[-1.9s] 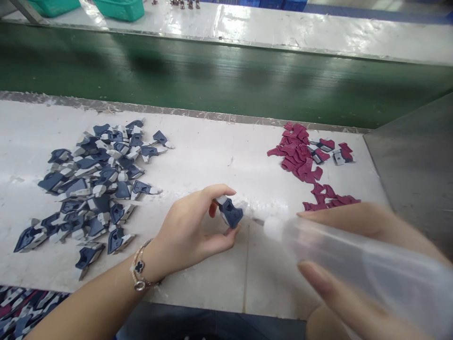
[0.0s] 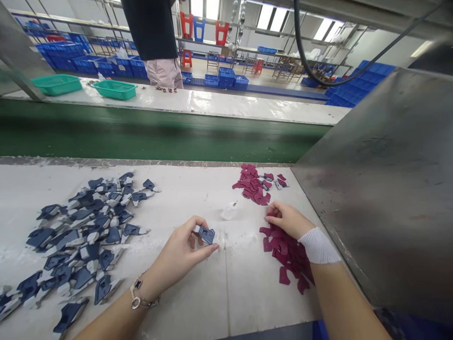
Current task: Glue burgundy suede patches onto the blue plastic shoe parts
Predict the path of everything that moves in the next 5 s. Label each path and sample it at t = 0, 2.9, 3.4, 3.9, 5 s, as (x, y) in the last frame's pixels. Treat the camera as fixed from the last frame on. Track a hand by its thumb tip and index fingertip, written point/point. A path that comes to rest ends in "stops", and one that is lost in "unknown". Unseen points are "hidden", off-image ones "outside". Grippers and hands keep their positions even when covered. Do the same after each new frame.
blue and grey plastic shoe part: (206, 234) (205, 234) (202, 246) (204, 242) (206, 243)
burgundy suede patch: hidden hidden (220, 249) (213, 244) (210, 245)
left hand: (217, 243)/(209, 233) (219, 249)/(207, 232) (214, 258)/(201, 243) (207, 247)/(203, 238) (210, 254)/(208, 242)

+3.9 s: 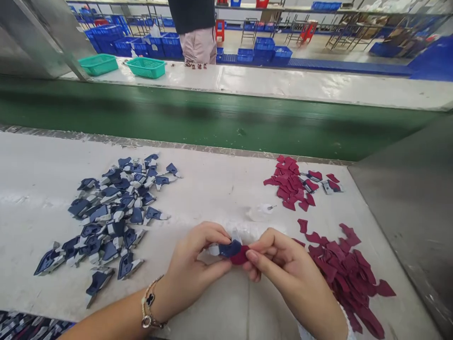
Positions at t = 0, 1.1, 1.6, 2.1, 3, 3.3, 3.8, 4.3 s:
burgundy suede patch: (240, 255) (237, 256) (232, 248) (234, 253) (233, 255) (232, 255) (231, 254) (229, 241)
left hand: (231, 254)/(228, 244) (234, 264)/(235, 253) (229, 256)/(230, 246) (240, 260)/(237, 239) (237, 260)/(239, 248) (239, 262)/(240, 252) (240, 259)/(235, 245) (230, 242)/(240, 235)
right hand: (246, 246)/(251, 256) (243, 243)/(237, 238) (240, 247)/(231, 233) (243, 252)/(228, 240) (242, 256)/(229, 251) (240, 256)/(230, 252) (241, 254)/(223, 241) (262, 249)/(278, 273)

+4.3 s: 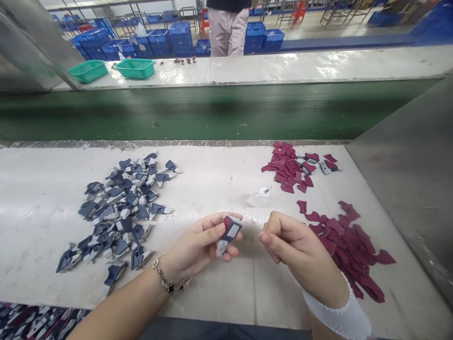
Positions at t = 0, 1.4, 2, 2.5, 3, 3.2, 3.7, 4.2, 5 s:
translucent glue bottle: (258, 197) (309, 216) (287, 250) (288, 248) (281, 250) (281, 247) (275, 250) (279, 257) (282, 247)
blue and grey plastic shoe part: (229, 233) hidden (221, 196) stops
burgundy suede patch: (227, 224) hidden (222, 195) stops
blue and grey plastic shoe part: (163, 178) (222, 198) (234, 227) (234, 226) (232, 224) (233, 224) (231, 223) stops
left hand: (229, 224)/(239, 219) (231, 204)/(224, 182) (246, 242)/(225, 210) (246, 244)/(224, 207) (244, 241)/(225, 207) (245, 240)/(226, 207) (239, 239)/(223, 206) (238, 234)/(220, 201) (238, 233)/(223, 203)
right hand: (258, 228)/(276, 249) (288, 230)/(287, 190) (261, 244)/(268, 229) (257, 244)/(268, 227) (252, 248)/(262, 236) (255, 244)/(261, 237) (249, 247)/(269, 254) (251, 257)/(280, 270) (262, 244)/(272, 242)

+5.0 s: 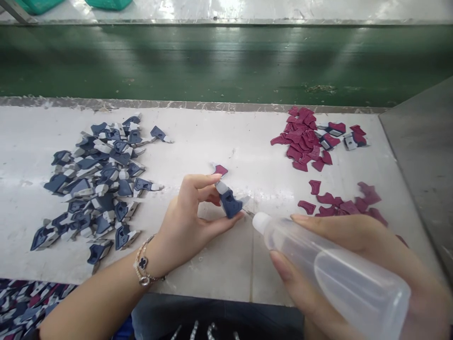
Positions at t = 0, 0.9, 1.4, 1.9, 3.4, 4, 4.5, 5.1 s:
translucent glue bottle: (333, 269) (318, 282) (262, 280) (239, 279) (258, 182) stops
blue and grey plastic shoe part: (229, 201) (232, 204) (225, 203) hidden (233, 209) stops
burgundy suede patch: hidden hidden hidden hidden (287, 225) (290, 253) (274, 236) (274, 239)
left hand: (238, 217)/(221, 181) (240, 223)/(223, 184) (242, 220)/(223, 190) unknown
right hand: (277, 243)/(296, 242) (263, 254)/(305, 281) unknown

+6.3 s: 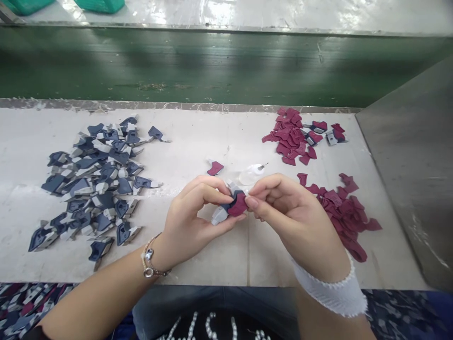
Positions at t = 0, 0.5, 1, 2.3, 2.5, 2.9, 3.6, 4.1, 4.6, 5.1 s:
blue and grey plastic shoe part: (229, 206) (229, 205) (230, 205) (228, 201) (227, 202) (237, 206) stops
burgundy suede patch: (237, 205) (237, 205) (235, 208) (229, 209) (228, 209) hidden hidden hidden (237, 220) (240, 216)
left hand: (240, 217)/(231, 206) (241, 221)/(231, 207) (243, 221)/(232, 209) (233, 221)/(220, 214) (233, 221)/(218, 214) (236, 221)/(238, 195) (238, 228)/(234, 206) (235, 227)/(234, 203) (235, 219)/(234, 199) (242, 221)/(240, 202)
right hand: (243, 199)/(251, 197) (241, 206)/(252, 198) (243, 203)/(241, 186) (247, 217)/(228, 178) (247, 219)/(225, 181) (255, 216)/(236, 195) (257, 221)/(236, 203) (253, 219)/(233, 204) (244, 222)/(234, 199) (244, 217)/(239, 200)

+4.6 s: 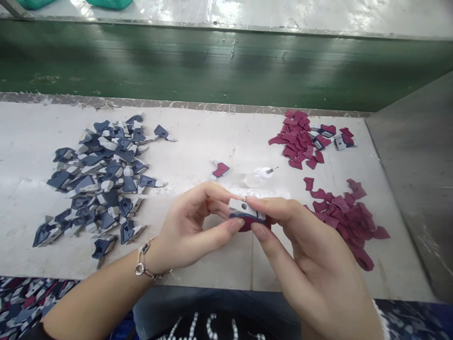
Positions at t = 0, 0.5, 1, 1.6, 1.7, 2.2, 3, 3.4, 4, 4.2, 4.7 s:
blue and grey plastic shoe part: (246, 212) (246, 212) (247, 220) (251, 231) (253, 230) (253, 233) (247, 231) (241, 223) (223, 211) (223, 208) (224, 203)
burgundy suede patch: (247, 225) (249, 221) (251, 217) (251, 229) (252, 229) (255, 225) (243, 219) (237, 213) (216, 204) (215, 202) (216, 193)
left hand: (245, 223)/(244, 203) (250, 225)/(248, 206) (249, 222)/(254, 213) (254, 236)/(260, 228) (255, 240)/(259, 229) (252, 228)/(263, 225) (250, 229)/(259, 210) (245, 220)/(251, 204) (217, 200)/(235, 186) (213, 198)/(234, 185) (220, 197)/(231, 187)
right hand: (253, 227)/(244, 203) (253, 221)/(248, 204) (260, 213)/(256, 208) (264, 235)/(254, 229) (259, 239)/(254, 231) (265, 223)/(252, 219) unknown

